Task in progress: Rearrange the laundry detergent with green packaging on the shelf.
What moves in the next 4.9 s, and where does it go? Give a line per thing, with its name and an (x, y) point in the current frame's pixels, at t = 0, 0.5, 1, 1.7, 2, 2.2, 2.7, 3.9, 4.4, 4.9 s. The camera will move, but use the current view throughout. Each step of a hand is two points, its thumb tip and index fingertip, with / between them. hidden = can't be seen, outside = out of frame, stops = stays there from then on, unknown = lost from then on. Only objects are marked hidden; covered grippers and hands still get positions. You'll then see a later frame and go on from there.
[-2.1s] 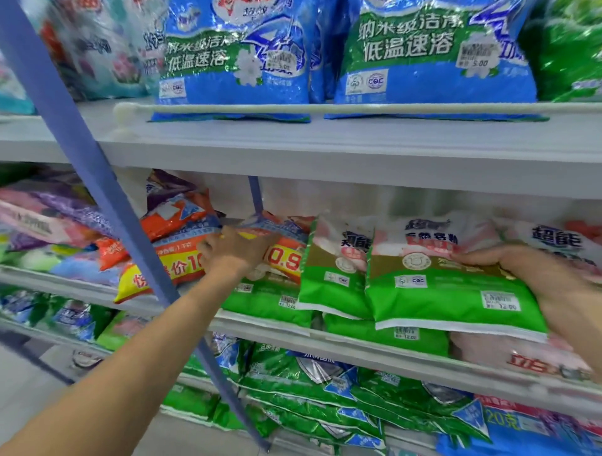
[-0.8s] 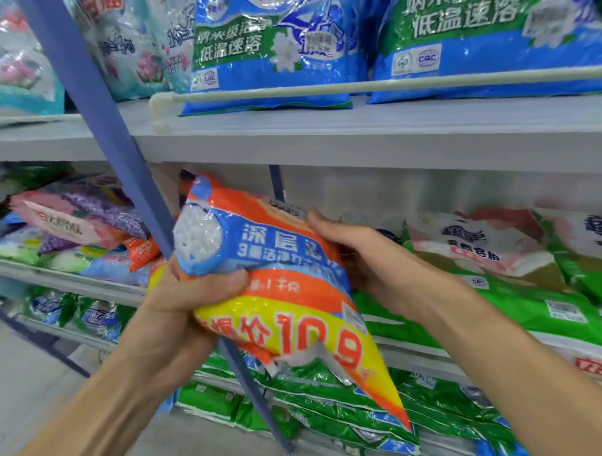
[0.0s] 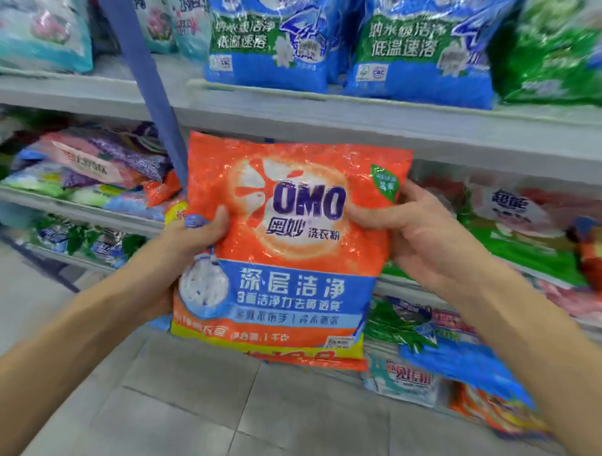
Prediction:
orange OMO detergent bag: (287, 249) hidden hidden outside outside outside outside outside outside outside

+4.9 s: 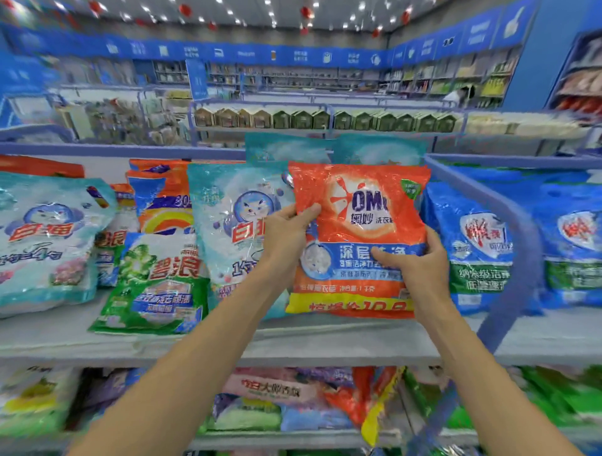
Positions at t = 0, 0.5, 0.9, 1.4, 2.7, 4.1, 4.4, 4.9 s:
orange OMO detergent bag: (357, 241) (372, 259) (378, 262) (369, 245) stops
green and white Ariel detergent bag: (160, 284) (160, 284) (160, 284) (160, 284) (150, 276) outside (43, 252) (224, 282)
green and white Ariel detergent bag: (113, 244) (113, 244) (113, 244) (113, 244) (113, 244) (104, 247) (162, 250) (361, 336)
left hand: (320, 210)/(325, 209) (335, 252)/(336, 230) (298, 255)/(300, 235) (124, 304)/(108, 283) (77, 235)/(108, 250) outside outside (166, 234)/(189, 243)
right hand: (370, 256)/(399, 230) (385, 257)/(410, 243) (335, 268)/(360, 241) (177, 295)/(190, 264) (112, 285)/(148, 276) (103, 233)/(107, 227) (173, 249)/(185, 235) (394, 330)/(399, 320)

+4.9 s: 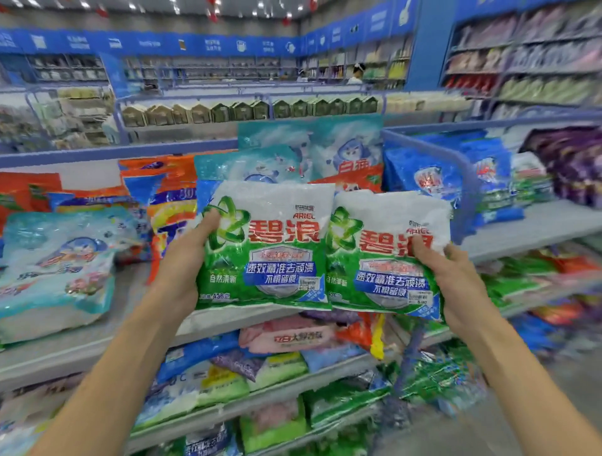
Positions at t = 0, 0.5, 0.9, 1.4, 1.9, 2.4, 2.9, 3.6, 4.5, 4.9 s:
green and white Ariel detergent bag: (266, 246) (505, 235) (582, 207) (577, 185) (566, 178) (560, 179) (566, 153) stops
green and white Ariel detergent bag: (388, 254) outside outside outside (592, 173) (561, 187) (492, 211) (486, 210) (472, 200) (472, 200)
left hand: (220, 211)/(232, 219) (461, 193)/(471, 203) (548, 173)/(550, 186) (547, 167)/(546, 175) (543, 162)/(526, 172) (528, 170)/(535, 177) (591, 188)/(530, 187) (575, 214)/(535, 183) (580, 213)/(545, 203) (596, 224)/(560, 212)
right hand: (411, 241)/(411, 236) outside outside outside outside outside (574, 170)/(572, 168) (582, 211)/(578, 187) (598, 204)/(589, 195) (600, 221)/(581, 202)

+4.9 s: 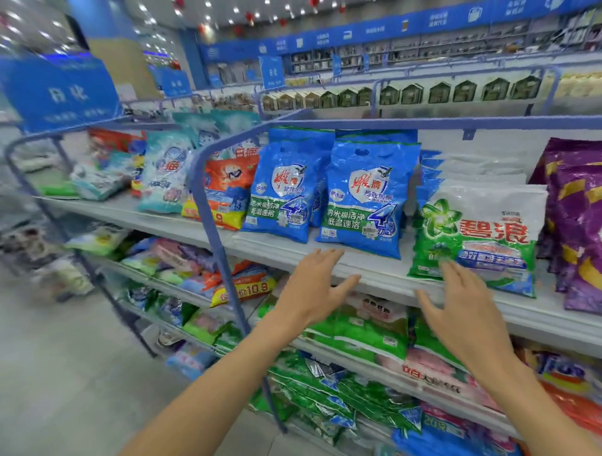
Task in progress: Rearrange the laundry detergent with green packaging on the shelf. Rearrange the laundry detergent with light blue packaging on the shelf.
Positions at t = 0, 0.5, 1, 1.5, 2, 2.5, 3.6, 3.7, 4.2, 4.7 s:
light blue White Cat detergent pouch: (102, 179) (102, 179) (102, 179) (102, 179) (102, 179) (103, 174) (131, 172) stops
left hand: (357, 274)/(342, 245) (146, 290)/(143, 267) (85, 259)/(83, 245) (60, 218)/(59, 212) (66, 181)/(69, 176) (90, 176)/(92, 173) (120, 158)/(125, 163) (117, 155)/(122, 160) (158, 177)/(166, 162) (198, 186)/(202, 185)
right hand: (418, 287)/(445, 259) (204, 280)/(229, 255) (123, 250)/(145, 236) (92, 206)/(108, 196) (87, 179)/(110, 181) (86, 180)/(101, 178) (127, 171)/(138, 176) (141, 174)/(146, 173) (206, 184)/(220, 185) (214, 187)/(220, 195)

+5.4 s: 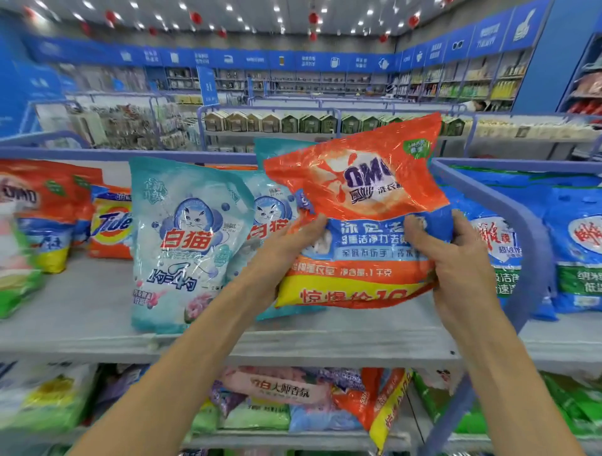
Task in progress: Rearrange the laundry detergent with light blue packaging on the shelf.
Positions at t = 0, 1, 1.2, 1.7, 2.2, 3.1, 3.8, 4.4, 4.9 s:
orange OMO detergent bag: (362, 216) (35, 249) (39, 240) (83, 244) (79, 253) (81, 261) stops
left hand: (326, 221)/(332, 221) outside outside/(7, 235) (34, 229)/(43, 233) outside outside outside outside outside
right hand: (406, 222)/(412, 213) (91, 208)/(88, 205) (89, 200)/(91, 203) (124, 205)/(125, 213) (79, 237)/(110, 208) outside outside/(33, 406) outside outside

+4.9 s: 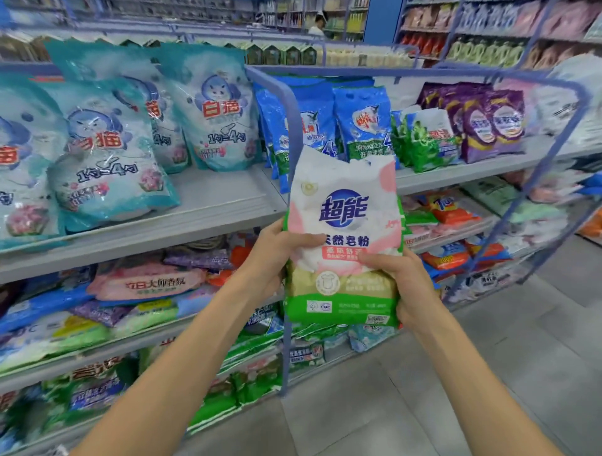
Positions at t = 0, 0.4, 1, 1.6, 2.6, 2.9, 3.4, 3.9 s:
white and green Chaoneng soap powder bag: (344, 237) (385, 229) (366, 248) (329, 237) (348, 226) (348, 226) (348, 226) hidden
left hand: (323, 247)/(319, 223) (355, 244)/(345, 226) (333, 265)/(325, 255) (322, 242)/(289, 233) (331, 265)/(307, 254) (326, 247)/(301, 234) (257, 236)/(216, 229) (54, 263)/(4, 257)
right hand: (357, 265)/(361, 243) (383, 253)/(375, 237) (361, 268)/(357, 254) (314, 228)/(317, 229) (345, 259)/(342, 245) (354, 251)/(345, 235) (280, 229)/(268, 217) (119, 235)/(117, 215)

